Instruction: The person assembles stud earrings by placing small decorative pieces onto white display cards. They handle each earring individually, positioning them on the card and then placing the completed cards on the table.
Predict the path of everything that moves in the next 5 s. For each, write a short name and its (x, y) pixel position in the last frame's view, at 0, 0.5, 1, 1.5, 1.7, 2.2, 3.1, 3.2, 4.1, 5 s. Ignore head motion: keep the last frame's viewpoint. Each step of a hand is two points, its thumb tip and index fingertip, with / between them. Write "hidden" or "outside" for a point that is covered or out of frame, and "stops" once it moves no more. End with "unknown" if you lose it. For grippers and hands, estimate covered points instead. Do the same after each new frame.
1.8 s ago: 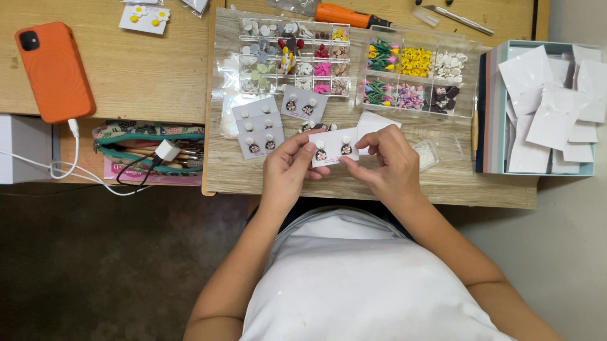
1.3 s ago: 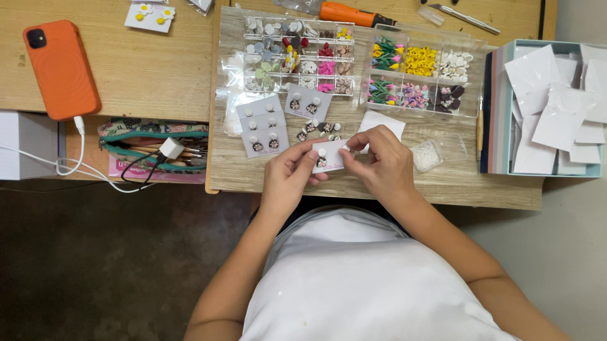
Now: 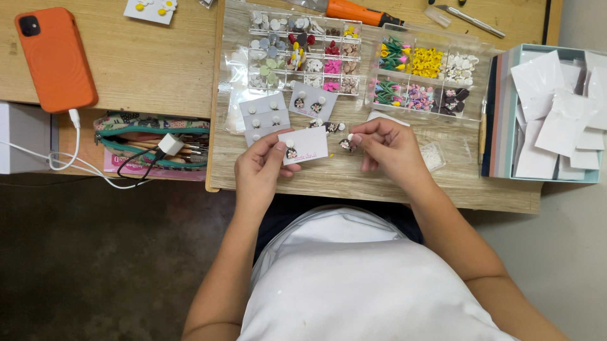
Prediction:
white display card with earrings: (303, 145) (295, 143) (291, 143) (313, 147) (318, 148) (320, 149) (324, 152) (325, 152) (330, 151) (337, 148)
dark floral drop earring: (348, 142) (337, 148) hidden hidden hidden hidden hidden hidden hidden hidden
dark floral drop earring: (330, 127) (330, 127) (335, 138) (340, 148) (340, 150) (341, 150) (342, 156) (342, 154) (344, 151) (346, 149)
left hand: (280, 144)/(289, 131) (270, 143)/(279, 130) (267, 143)/(274, 129) (289, 144)/(297, 132) (294, 145)/(303, 132) (296, 147)/(306, 135) (302, 149)/(312, 137) (304, 148)/(313, 136) (306, 147)/(316, 135) (315, 146)/(324, 133)
right hand: (356, 139)/(353, 131) (341, 145)/(339, 139) (330, 136)/(327, 134) (349, 144)/(349, 136) (349, 148)/(349, 140) (351, 143)/(350, 137) (343, 149)/(343, 145) (344, 147)/(343, 144) (351, 147)/(356, 130) (342, 155)/(359, 148)

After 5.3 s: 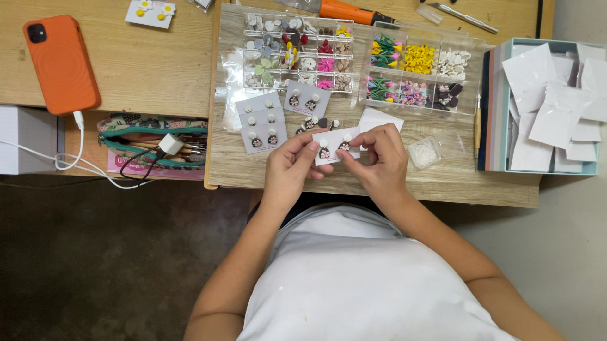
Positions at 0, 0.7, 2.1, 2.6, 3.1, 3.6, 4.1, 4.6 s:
white display card with earrings: (336, 146) (333, 146) (381, 159) (372, 155) (378, 158) (390, 172) (387, 175) (387, 177)
dark floral drop earring: (345, 144) (346, 146) (394, 164) (385, 159) (390, 163) hidden hidden hidden
left hand: (314, 143)/(323, 130) (311, 141)/(321, 130) (393, 160)/(387, 154) (385, 154)/(378, 149) (388, 162)/(383, 153) (402, 180)/(402, 171) (401, 183)/(401, 174) (399, 184)/(397, 177)
right hand: (340, 148)/(355, 144) (357, 147)/(361, 138) (428, 147)/(425, 146) (428, 146)/(429, 147) (435, 147)/(434, 143) (412, 164)/(409, 160) (409, 171)/(407, 172) (406, 177)/(403, 177)

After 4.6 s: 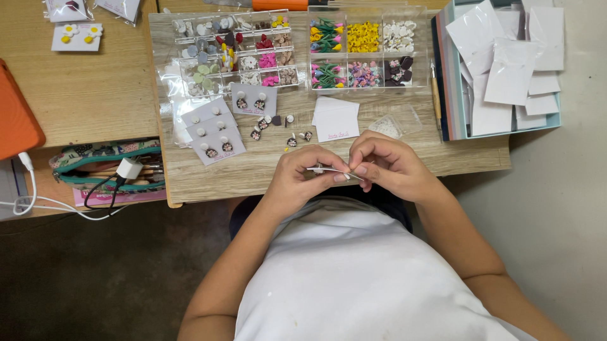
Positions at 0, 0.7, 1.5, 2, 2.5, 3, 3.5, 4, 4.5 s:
white display card with earrings: (336, 171) (334, 173) (321, 167) (300, 152) (310, 171) (310, 164) (334, 178) (338, 183) (343, 191)
dark floral drop earring: hidden hidden (336, 173) (316, 155) (320, 176) (322, 167) (344, 184) (346, 189) hidden
left hand: (347, 177)/(344, 169) (344, 175)/(336, 168) (330, 170)/(324, 162) (296, 149)/(293, 137) (305, 170)/(307, 164) (297, 162)/(310, 154) (315, 173)/(318, 160) (322, 180)/(322, 174) (328, 182)/(328, 176)
right hand: (356, 167)/(354, 167) (351, 170)/(347, 170) (352, 165)/(350, 160) (344, 181)/(350, 177) (324, 155)/(324, 151) (326, 150)/(331, 147) (336, 156)/(339, 154) (333, 162)/(337, 156) (338, 166)/(336, 165)

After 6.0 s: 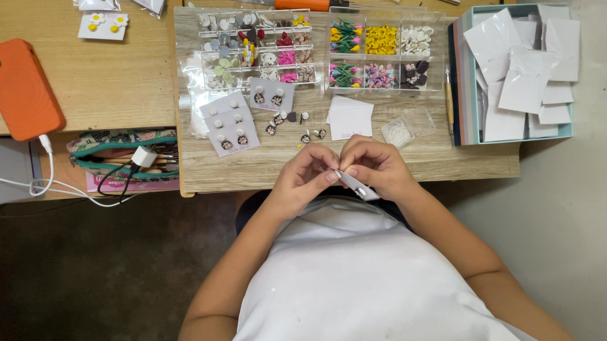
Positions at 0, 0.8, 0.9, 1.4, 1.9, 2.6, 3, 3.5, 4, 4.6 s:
white display card with earrings: (358, 185) (353, 184) (348, 183) (267, 159) (238, 154) stops
dark floral drop earring: (361, 191) (357, 190) (352, 190) (279, 161) (250, 152) stops
white display card with pink lettering: (351, 122) (351, 122) (351, 122) (351, 122) (351, 122) (351, 122) (352, 124) (359, 128) (313, 155) (234, 150)
left hand: (339, 174)/(337, 167) (336, 172)/(335, 161) (332, 170)/(329, 160) (247, 161)/(245, 150) (211, 163)/(209, 159) (232, 146)/(218, 137) (341, 146)/(336, 111) (346, 145)/(349, 116) (291, 159)/(290, 156) (211, 155)/(211, 146)
right hand: (344, 171)/(345, 167) (342, 169)/(343, 166) (337, 168)/(338, 164) (288, 161)/(287, 155) (253, 149)/(259, 146) (303, 133)/(303, 126) (369, 136)/(367, 114) (369, 138)/(367, 112) (333, 146)/(333, 141) (272, 135)/(270, 129)

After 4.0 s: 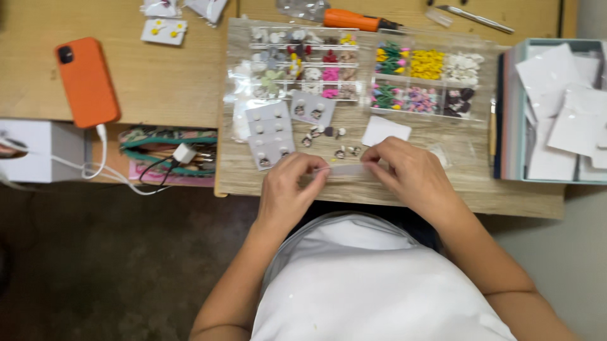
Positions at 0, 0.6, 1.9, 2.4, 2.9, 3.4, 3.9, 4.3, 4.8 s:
white display card with pink lettering: (345, 170) (268, 156) (330, 143) (331, 150) (331, 150) (330, 154) (339, 148) (333, 152) (339, 148)
dark floral drop earring: (307, 141) (304, 145) (341, 151) (336, 156) (337, 156) (338, 158) (339, 159) (337, 161) (331, 156)
left hand: (326, 172)/(325, 169) (249, 159)/(250, 151) (320, 154)/(328, 139) (316, 156)/(325, 140) (316, 156)/(326, 141) (327, 162)/(331, 144) (330, 162)/(331, 145) (326, 159)/(333, 146) (316, 152)/(326, 137)
right hand: (367, 163)/(367, 159) (307, 146)/(306, 140) (343, 154)/(343, 147) (339, 158)/(346, 140) (339, 156)/(346, 142) (339, 159)/(341, 150) (340, 159)/(340, 154) (341, 158)/(346, 149) (325, 163)/(336, 153)

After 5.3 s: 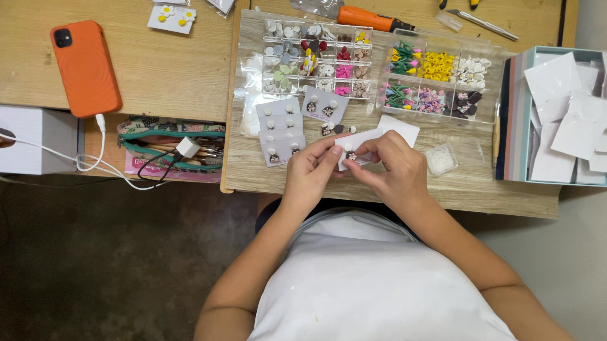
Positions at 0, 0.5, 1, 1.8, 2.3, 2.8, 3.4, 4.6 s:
white display card with pink lettering: (358, 146) (388, 153) (417, 156) (406, 173) (402, 174) (404, 175) (409, 180) (431, 199)
dark floral drop earring: (350, 153) (377, 157) (406, 157) (395, 172) (391, 173) (392, 174) (395, 176) hidden
left hand: (338, 146)/(347, 134) (374, 152)/(376, 138) (404, 154)/(402, 144) (394, 171)/(393, 161) (389, 172)/(389, 163) (390, 173)/(389, 163) (394, 176)/(395, 168) (420, 196)/(418, 186)
right hand: (347, 158)/(360, 151) (429, 153)/(431, 148) (451, 160)/(446, 157) (441, 156)/(440, 157) (440, 157)/(441, 156) (440, 157)/(442, 158) (453, 156)/(453, 155) (433, 175)/(430, 174)

